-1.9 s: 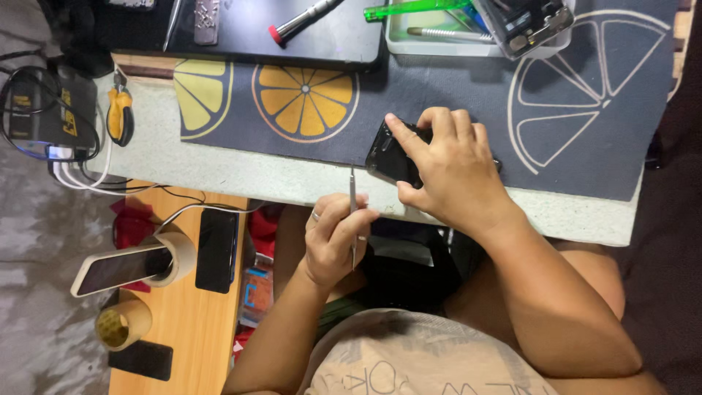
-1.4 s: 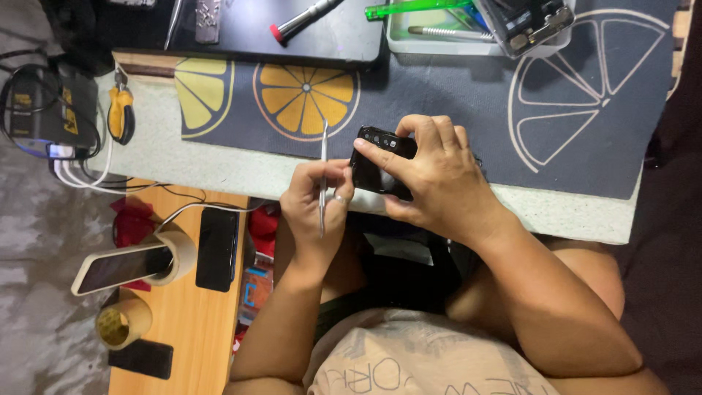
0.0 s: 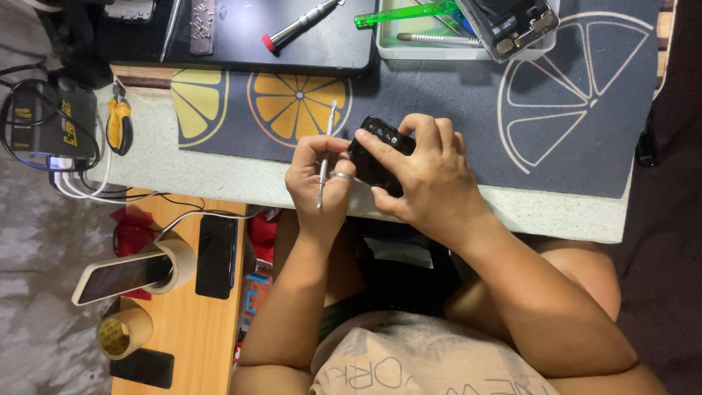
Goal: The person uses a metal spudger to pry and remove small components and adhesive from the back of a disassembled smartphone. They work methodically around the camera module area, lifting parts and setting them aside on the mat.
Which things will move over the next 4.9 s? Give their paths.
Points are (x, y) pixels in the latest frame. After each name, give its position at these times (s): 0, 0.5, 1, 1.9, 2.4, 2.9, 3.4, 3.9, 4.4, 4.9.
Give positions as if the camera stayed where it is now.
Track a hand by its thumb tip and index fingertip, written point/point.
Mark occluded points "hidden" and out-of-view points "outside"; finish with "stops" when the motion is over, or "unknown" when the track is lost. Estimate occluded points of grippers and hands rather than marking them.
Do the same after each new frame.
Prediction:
black smartphone back cover: (409, 176) (412, 176) (412, 175) (405, 195) (404, 200) (399, 201) (399, 204) (398, 205) (395, 205) (401, 201)
metal spudger: (327, 155) (332, 152) (330, 147) (369, 142) (372, 147) (367, 146) (372, 148) (371, 147) (366, 143) (366, 143)
left hand: (346, 159)/(340, 148) (353, 159)/(345, 146) (349, 158)/(342, 143) (388, 153)/(379, 142) (393, 151)/(384, 147) (391, 153)/(380, 148) (388, 153)/(381, 148) (388, 158)/(385, 148) (387, 153)/(379, 143) (388, 149)/(379, 141)
right hand: (376, 195)/(359, 136) (377, 191)/(360, 138) (376, 190)/(354, 141) (407, 147)/(412, 143) (406, 148)/(410, 148) (410, 145)/(406, 148) (415, 150)/(411, 148) (410, 149)/(409, 149) (409, 145)/(403, 145) (403, 140)/(405, 141)

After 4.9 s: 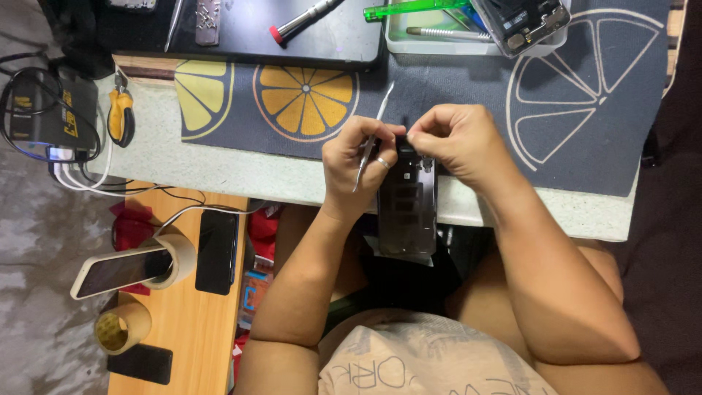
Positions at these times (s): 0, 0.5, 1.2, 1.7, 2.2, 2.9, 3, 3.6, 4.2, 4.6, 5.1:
black smartphone back cover: (407, 196) (402, 198) (403, 198) (403, 200) (422, 173) (426, 181) stops
metal spudger: (373, 137) (372, 138) (373, 139) (373, 138) (349, 125) (359, 128) (360, 128) (360, 130) (360, 127) stops
left hand: (395, 143)/(386, 135) (396, 143)/(386, 138) (397, 144)/(387, 138) (396, 144)/(386, 139) (373, 125)/(364, 120) (390, 123)/(373, 126) (388, 127)/(374, 127) (380, 137)/(374, 126) (384, 131)/(376, 125) (374, 129)/(377, 114) (385, 126)/(373, 122)
right hand: (411, 134)/(412, 136) (416, 139)/(408, 140) (405, 133)/(400, 131) (406, 135)/(398, 134) (399, 135)/(392, 113) (394, 152)/(384, 129) (393, 149)/(384, 130) (398, 154)/(391, 134) (401, 156)/(393, 135) (406, 145)/(396, 126) (402, 157)/(393, 138)

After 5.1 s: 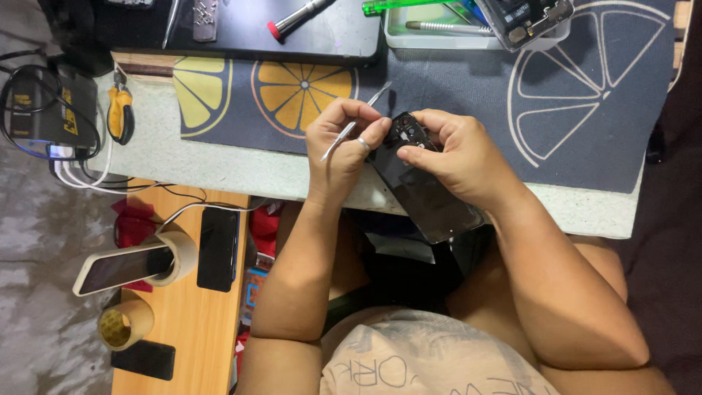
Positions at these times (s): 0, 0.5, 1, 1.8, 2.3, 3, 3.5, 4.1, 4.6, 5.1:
black smartphone back cover: (426, 179) (424, 180) (426, 181) (424, 174) (440, 168) (444, 174) (440, 176) (448, 169) (450, 174) (448, 180)
metal spudger: (356, 122) (358, 122) (362, 126) (350, 117) (362, 123) (380, 127) (357, 128) (343, 149) (360, 127) (382, 134)
left hand: (385, 123)/(373, 118) (381, 127)/(379, 113) (386, 129)/(384, 121) (361, 109)/(371, 105) (392, 122)/(383, 109) (400, 127)/(392, 119) (370, 120)/(367, 122) (383, 154)/(358, 149) (389, 133)/(369, 133) (399, 145)/(392, 137)
right hand: (402, 153)/(393, 134) (401, 152)/(392, 129) (400, 159)/(394, 141) (410, 138)/(400, 116) (425, 133)/(418, 108) (425, 143)/(423, 113) (426, 135)/(419, 111) (431, 128)/(423, 108) (428, 143)/(419, 115) (425, 150)/(422, 118)

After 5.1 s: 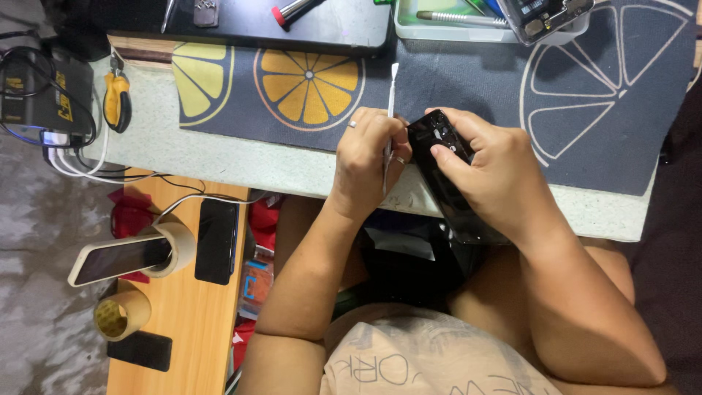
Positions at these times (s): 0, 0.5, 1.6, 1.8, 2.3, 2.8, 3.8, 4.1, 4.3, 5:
black smartphone back cover: (456, 179) (464, 177) (455, 158) (461, 153) (449, 168) (443, 177) (453, 129) (445, 135) stops
metal spudger: (389, 128) (377, 127) (335, 120) (346, 157) (347, 121) (353, 122) (342, 161) (339, 162) (348, 168) (358, 183)
left hand: (406, 140)/(400, 132) (406, 133)/(390, 133) (362, 119)/(348, 128) (368, 151)/(348, 156) (380, 116)/(355, 120) (391, 125)/(362, 126) (358, 155)/(356, 131) (359, 154)/(354, 132) (365, 155)/(362, 144) (370, 173)/(370, 161)
right hand: (434, 147)/(432, 113) (442, 146)/(437, 113) (446, 116)/(441, 94) (455, 109)/(448, 89) (431, 133)/(423, 103) (420, 147)/(410, 119) (429, 176)/(412, 136) (418, 172)/(404, 141) (422, 167)/(404, 142) (427, 168)/(405, 142)

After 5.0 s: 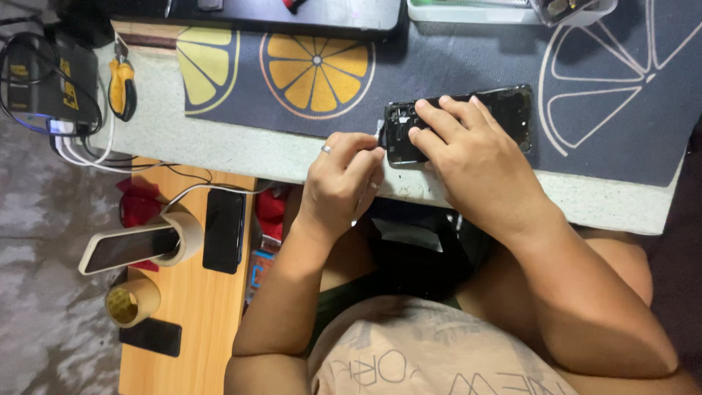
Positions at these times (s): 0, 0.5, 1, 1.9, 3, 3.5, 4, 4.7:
metal spudger: (367, 173) (385, 182) (388, 165) (392, 180) (393, 183) (394, 183) (393, 165) (366, 178)
left hand: (380, 164)/(379, 151) (387, 165)/(390, 154) (393, 157)/(393, 150) (393, 166)/(398, 154) (393, 175)/(395, 170) (395, 174)/(400, 163) (392, 153)/(396, 144) (375, 170)/(378, 150)
right hand: (439, 158)/(416, 131) (437, 158)/(416, 129) (430, 163)/(413, 130) (437, 159)/(415, 132) (432, 161)/(417, 134) (429, 162)/(416, 133) (431, 160)/(415, 131) (431, 159)/(403, 124)

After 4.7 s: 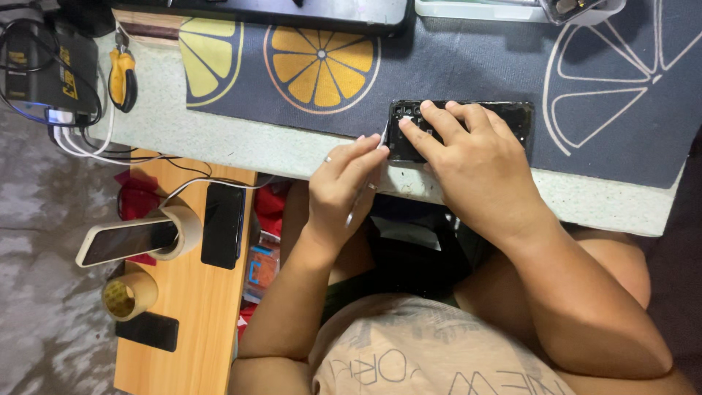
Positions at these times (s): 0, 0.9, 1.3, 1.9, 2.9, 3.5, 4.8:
black smartphone back cover: (461, 132) (462, 133) (462, 133) (463, 132) (462, 133) (462, 133) (450, 104)
metal spudger: (369, 173) (388, 182) (388, 183) (392, 175) (391, 172) (385, 166) (351, 170)
left hand: (378, 165)/(382, 146) (393, 173)/(398, 153) (394, 170)/(395, 152) (396, 162)/(395, 143) (399, 156)/(396, 138) (394, 147)/(393, 132) (365, 153)/(363, 147)
right hand: (434, 155)/(408, 120) (431, 157)/(409, 121) (430, 154)/(408, 120) (435, 156)/(409, 122) (436, 158)/(408, 123) (440, 159)/(408, 124) (447, 157)/(401, 136)

